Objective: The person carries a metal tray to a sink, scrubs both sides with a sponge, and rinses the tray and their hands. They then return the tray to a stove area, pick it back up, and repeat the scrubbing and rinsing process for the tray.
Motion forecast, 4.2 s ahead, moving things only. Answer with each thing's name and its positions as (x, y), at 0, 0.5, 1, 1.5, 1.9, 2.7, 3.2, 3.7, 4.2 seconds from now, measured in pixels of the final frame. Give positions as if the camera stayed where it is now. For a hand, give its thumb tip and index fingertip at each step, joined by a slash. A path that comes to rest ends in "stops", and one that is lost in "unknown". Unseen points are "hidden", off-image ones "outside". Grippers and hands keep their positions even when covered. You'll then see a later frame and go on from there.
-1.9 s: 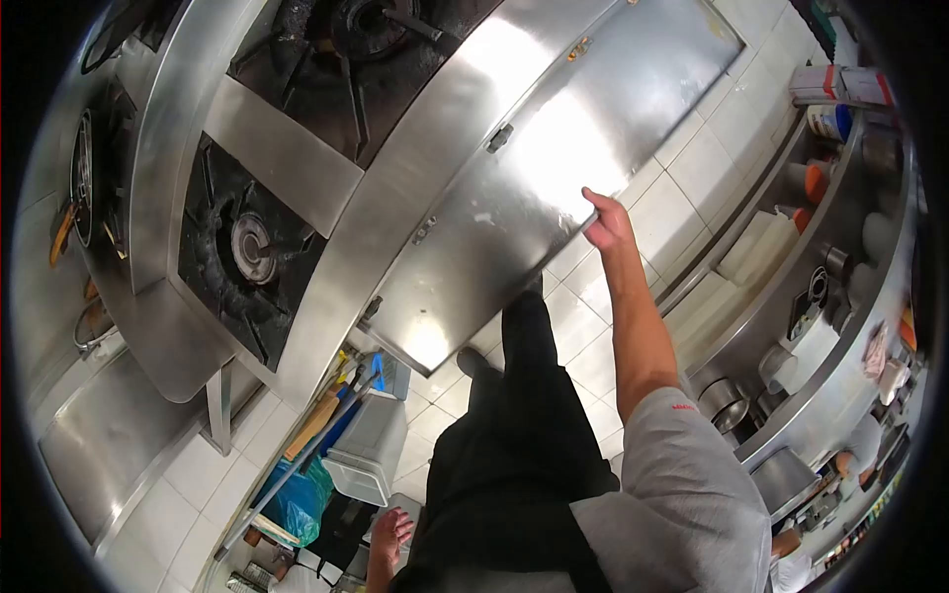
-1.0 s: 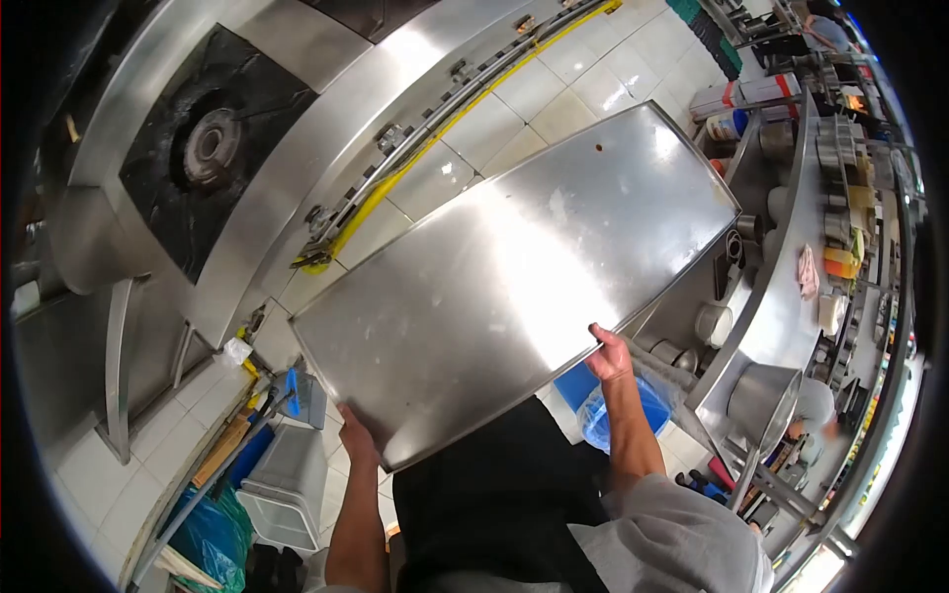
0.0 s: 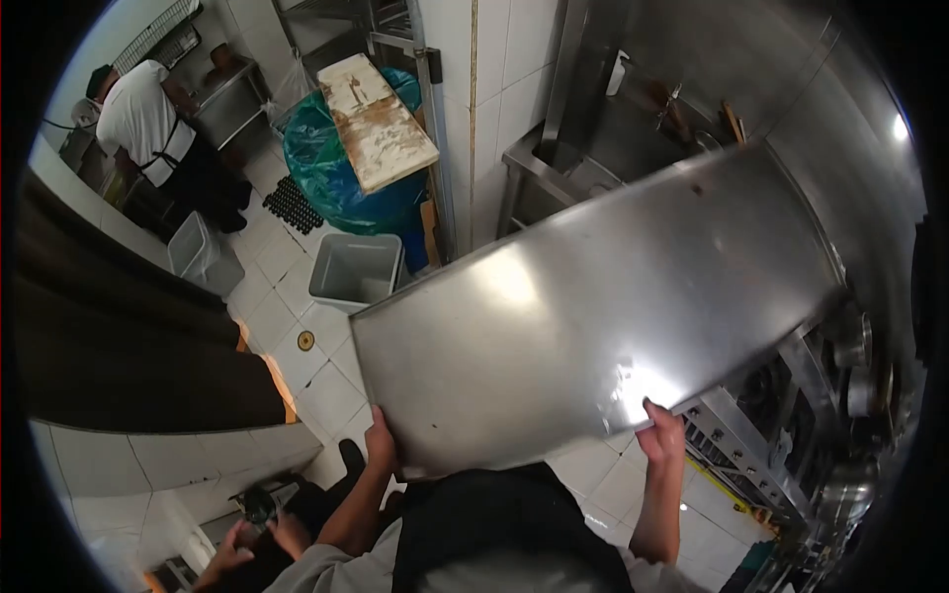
large rectangular steel tray: (586, 319) (483, 314) (515, 274) (679, 148) (664, 61) (664, 31) (635, 10) (630, 16) (632, 30)
left hand: (374, 406)/(392, 425) (325, 466)/(351, 467) (302, 489)/(325, 464) (780, 160)/outside outside outside outside outside outside
right hand: (650, 405)/(653, 379) (586, 344)/(572, 335) (603, 307)/(591, 294) (646, 213)/(641, 213) (648, 192)/(647, 193) (661, 131)/(651, 140) (637, 92)/(640, 106) (634, 110)/(638, 112) (707, 144)/(706, 138)

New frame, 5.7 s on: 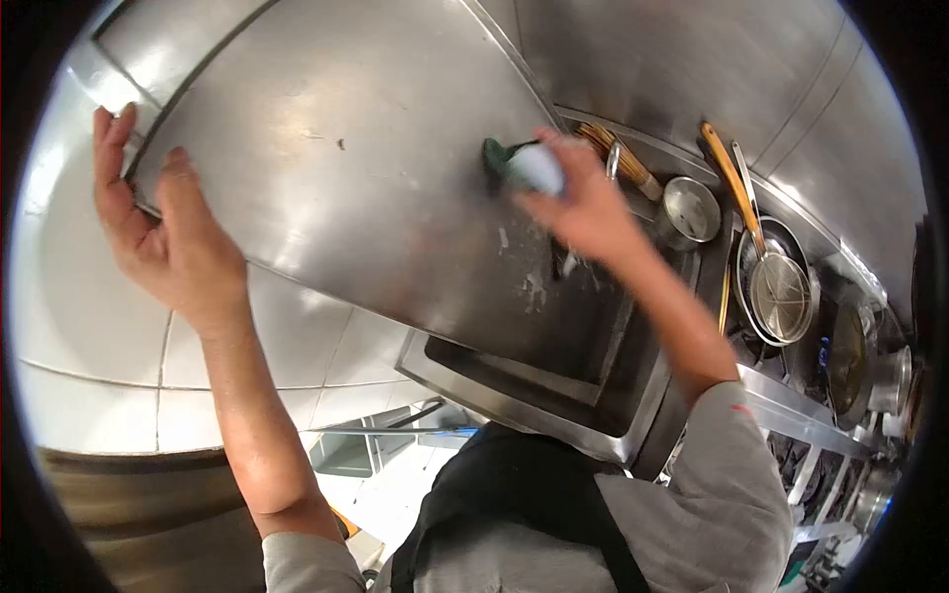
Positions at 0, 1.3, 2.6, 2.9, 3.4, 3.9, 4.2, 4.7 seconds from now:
large rectangular steel tray: (393, 185) (422, 170) (365, 119) (338, 129) (372, 158) (360, 147) (341, 163) (318, 206)
green and white scrubbing sponge: (522, 168) (536, 105) outside outside (332, 54) outside outside outside
left hand: (166, 153)/(130, 107) (197, 172)/(199, 132) (201, 175)/(208, 167) (198, 179)/(206, 169) (153, 177)/(147, 131) (172, 161)/(159, 134) (174, 160)/(155, 133) (129, 207)/(148, 131)
right hand: (524, 195)/(542, 138) (529, 99)/(541, 91) outside outside (338, 63)/(344, 31) outside outside outside

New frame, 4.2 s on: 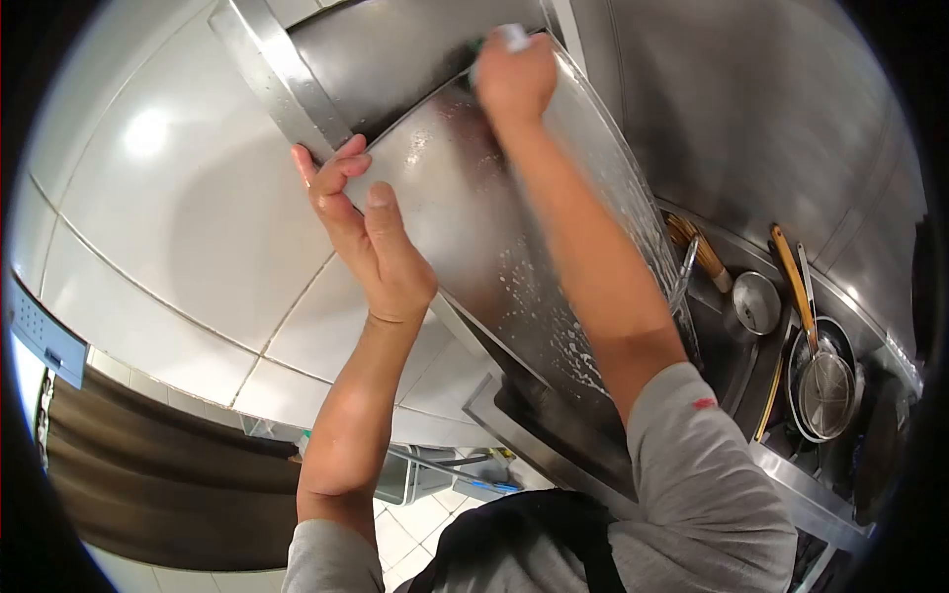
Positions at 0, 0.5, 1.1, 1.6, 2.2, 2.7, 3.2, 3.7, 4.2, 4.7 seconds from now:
large rectangular steel tray: (512, 230) (498, 256) (525, 285) (509, 293) (526, 277) (557, 299) (567, 301) (577, 295) (582, 288) (563, 265)
green and white scrubbing sponge: (503, 47) (485, 69) (409, 224) (510, 314) (504, 227) (546, 334) (601, 339) (663, 400) (604, 246) (660, 334)
left hand: (381, 185)/(362, 156) (342, 206)/(351, 150) (336, 249)/(326, 154) (344, 230)/(364, 174) (384, 195)/(363, 162) (374, 196)/(371, 166) (382, 186)/(359, 168) (412, 204)/(395, 175) (540, 374)/(532, 345) (518, 382)/(521, 363)
right hand: (500, 38)/(515, 52) (486, 50)/(495, 60) (406, 237)/(399, 209) (499, 322)/(498, 302) (497, 228)/(510, 198) (540, 342)/(550, 317) (585, 351)/(613, 331) (662, 393)/(667, 409) (573, 271)/(603, 237) (649, 327)/(652, 331)

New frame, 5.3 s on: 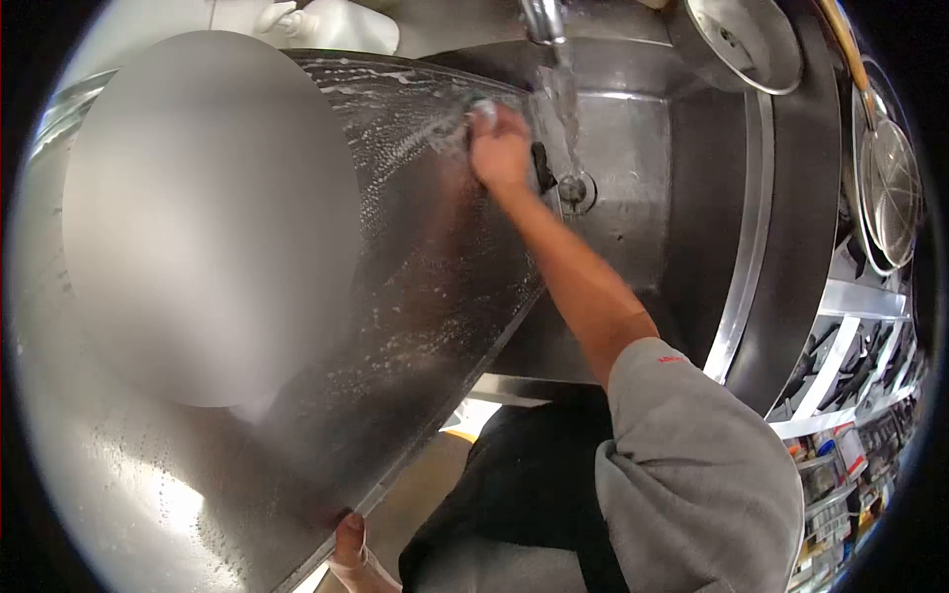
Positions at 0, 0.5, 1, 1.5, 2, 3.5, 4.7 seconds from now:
large rectangular steel tray: (289, 289) (283, 289) (207, 319) (186, 351) (274, 293) (307, 306) (319, 310)
green and white scrubbing sponge: (483, 116) (496, 135) (234, 121) hidden (487, 101) (481, 120) (468, 147)
left hand: (341, 511)/(305, 500) (352, 507)/(323, 484) (350, 498)/(319, 471) (346, 497)/(319, 468) (339, 521)/(325, 507) (343, 551)/(344, 537) (346, 564)/(356, 556)
right hand: (475, 123)/(494, 114) (486, 127)/(496, 123) (221, 147)/(228, 102) unknown

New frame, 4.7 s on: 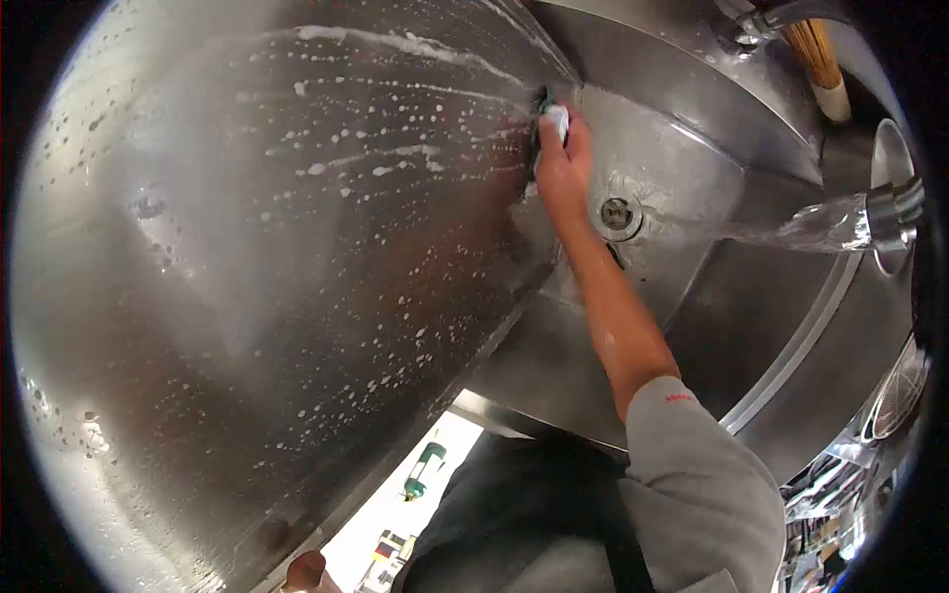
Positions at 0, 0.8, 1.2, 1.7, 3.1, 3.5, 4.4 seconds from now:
large rectangular steel tray: (289, 245) (288, 239) (285, 246) (291, 243) (159, 351) (54, 385) hidden
green and white scrubbing sponge: (552, 125) (559, 99) (562, 119) (560, 197) (565, 69) hidden outside
left hand: (266, 553)/(277, 544) (269, 550)/(282, 541) (261, 547)/(276, 538) (277, 545)/(274, 532) (359, 540)/(336, 503) (329, 519)/(306, 484) (323, 521)/(300, 478)
right hand: (558, 127)/(568, 121) (554, 98)/(559, 95) (567, 113)/(573, 113) (558, 187)/(557, 190) (538, 67)/(546, 65) unknown

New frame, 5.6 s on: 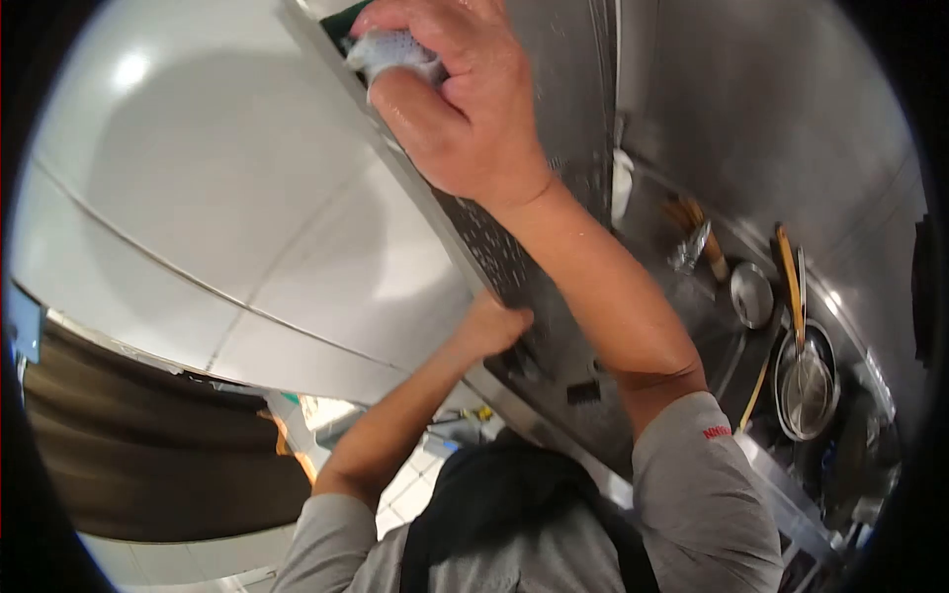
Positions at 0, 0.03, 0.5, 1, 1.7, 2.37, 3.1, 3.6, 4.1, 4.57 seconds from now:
large rectangular steel tray: (541, 163) (548, 175) (507, 176) (527, 191) (517, 190) (575, 110) (566, 112) (514, 145) (524, 199) (507, 199)
green and white scrubbing sponge: (385, 52) (412, 84) (546, 203) (577, 368) (752, 298) stops
left hand: (525, 316)/(529, 296) (526, 318)/(531, 298) (527, 319)/(530, 310) (526, 311)/(523, 321) (520, 310)/(526, 304) (553, 274)/(543, 269) (531, 276)/(535, 314) (542, 303)/(530, 307) (539, 302)/(521, 298) (553, 311)/(534, 297)
right hand: (411, 76)/(397, 35) (420, 106)/(402, 68) (549, 208)/(567, 187) (592, 351)/(589, 351) (709, 273)/(713, 272) (671, 86)/(658, 93) (671, 87)/(659, 101) (628, 79)/(627, 87) (570, 265)/(590, 271) (588, 276)/(584, 280)

